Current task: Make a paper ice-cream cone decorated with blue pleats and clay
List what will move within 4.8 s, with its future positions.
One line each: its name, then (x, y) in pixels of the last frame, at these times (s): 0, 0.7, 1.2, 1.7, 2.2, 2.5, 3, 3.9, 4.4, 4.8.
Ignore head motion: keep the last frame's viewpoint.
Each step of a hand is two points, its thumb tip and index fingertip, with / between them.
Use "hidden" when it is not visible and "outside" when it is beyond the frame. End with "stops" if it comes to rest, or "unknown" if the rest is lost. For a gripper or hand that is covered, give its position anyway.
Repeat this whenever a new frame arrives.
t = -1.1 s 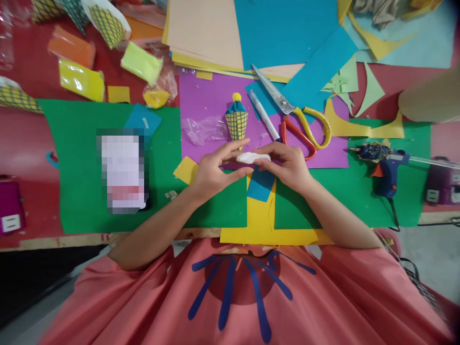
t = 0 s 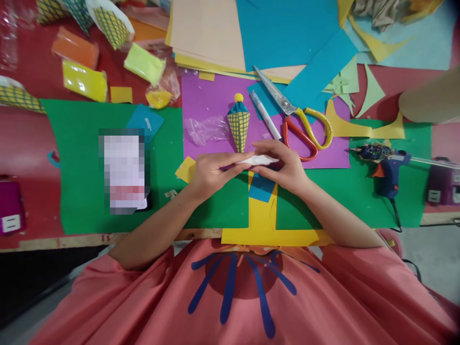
left hand: (251, 166)/(254, 157) (251, 163)/(251, 156) (253, 169)/(253, 156) (252, 173)/(252, 151) (251, 166)/(251, 156) (251, 169)/(253, 151) (253, 170)/(251, 152) (250, 168)/(251, 158) (249, 165)/(250, 157) (249, 169)/(248, 150)
right hand: (251, 171)/(248, 144) (251, 170)/(250, 149) (253, 167)/(250, 159) (252, 167)/(251, 160) (251, 168)/(250, 155) (253, 164)/(253, 157) (253, 166)/(253, 158) (251, 174)/(249, 154) (252, 170)/(248, 154) (253, 167)/(250, 160)

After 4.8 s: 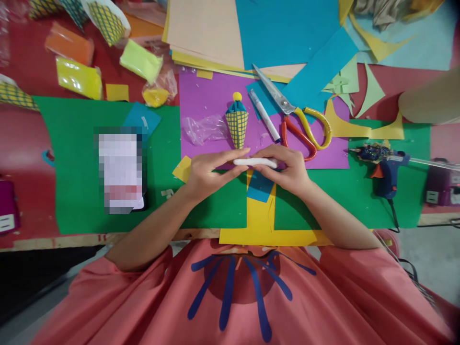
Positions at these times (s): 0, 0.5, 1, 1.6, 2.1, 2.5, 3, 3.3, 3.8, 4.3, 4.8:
white clay strip: (255, 162) (254, 161) (254, 164) (252, 164) (250, 161) (247, 161) (245, 161) (245, 163) (243, 160) (244, 158) (249, 159)
right hand: (252, 167)/(248, 160) (252, 166)/(249, 160) (250, 170)/(248, 163) (251, 170)/(249, 162) (251, 166)/(248, 159) (251, 166)/(248, 157) (250, 177)/(248, 149) (253, 168)/(248, 161) (252, 166)/(250, 158) (252, 165)/(250, 153) (249, 167)/(248, 151)

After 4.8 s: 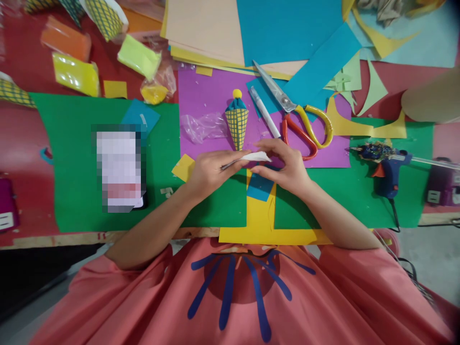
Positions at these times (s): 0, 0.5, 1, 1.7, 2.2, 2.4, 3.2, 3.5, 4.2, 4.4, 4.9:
right hand: (249, 166)/(248, 149) (252, 164)/(250, 160) (252, 163)/(248, 154) (250, 169)/(246, 150) (252, 169)/(247, 164) (251, 172)/(245, 152) (251, 168)/(246, 149) (253, 164)/(246, 156) stops

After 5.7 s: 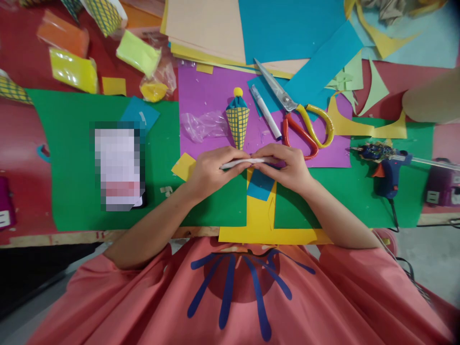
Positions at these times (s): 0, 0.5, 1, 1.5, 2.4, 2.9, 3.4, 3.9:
right hand: (252, 165)/(249, 160) (250, 170)/(247, 156) (251, 168)/(248, 157) (253, 164)/(249, 157) (253, 163)/(250, 156) (251, 166)/(251, 149) (252, 166)/(250, 161) (253, 160)/(254, 157)

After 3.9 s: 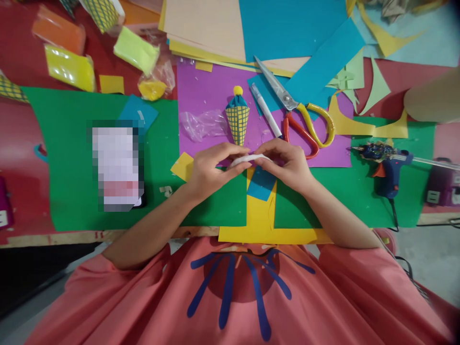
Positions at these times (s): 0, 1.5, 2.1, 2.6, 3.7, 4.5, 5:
right hand: (253, 160)/(254, 156) (254, 161)/(253, 157) (250, 169)/(250, 153) (253, 168)/(250, 161) (255, 167)/(248, 150) (253, 167)/(245, 157) (253, 167)/(244, 156)

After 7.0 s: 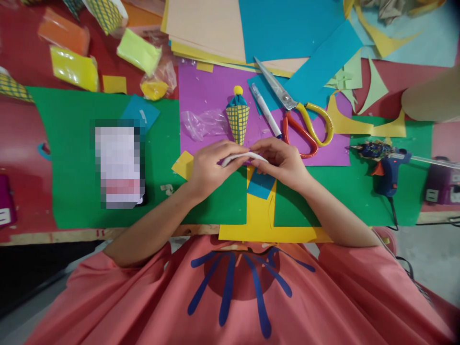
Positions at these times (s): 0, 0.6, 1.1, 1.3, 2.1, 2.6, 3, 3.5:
white clay strip: (244, 155) (250, 155) (250, 154) (251, 154) (254, 151) (246, 156) (246, 161) (248, 155)
left hand: (249, 157)/(248, 153) (249, 158)/(249, 154) (248, 157)/(248, 153) (249, 157)/(247, 153) (247, 158)/(247, 145) (248, 163)/(248, 143) (249, 169)/(253, 149) (252, 177)/(251, 137)
right hand: (250, 163)/(248, 151) (249, 161)/(249, 153) (251, 158)/(252, 153) (251, 159)/(251, 153) (253, 155)/(249, 149) (255, 155)/(253, 152) (256, 156)/(254, 154) (259, 154)/(259, 149)

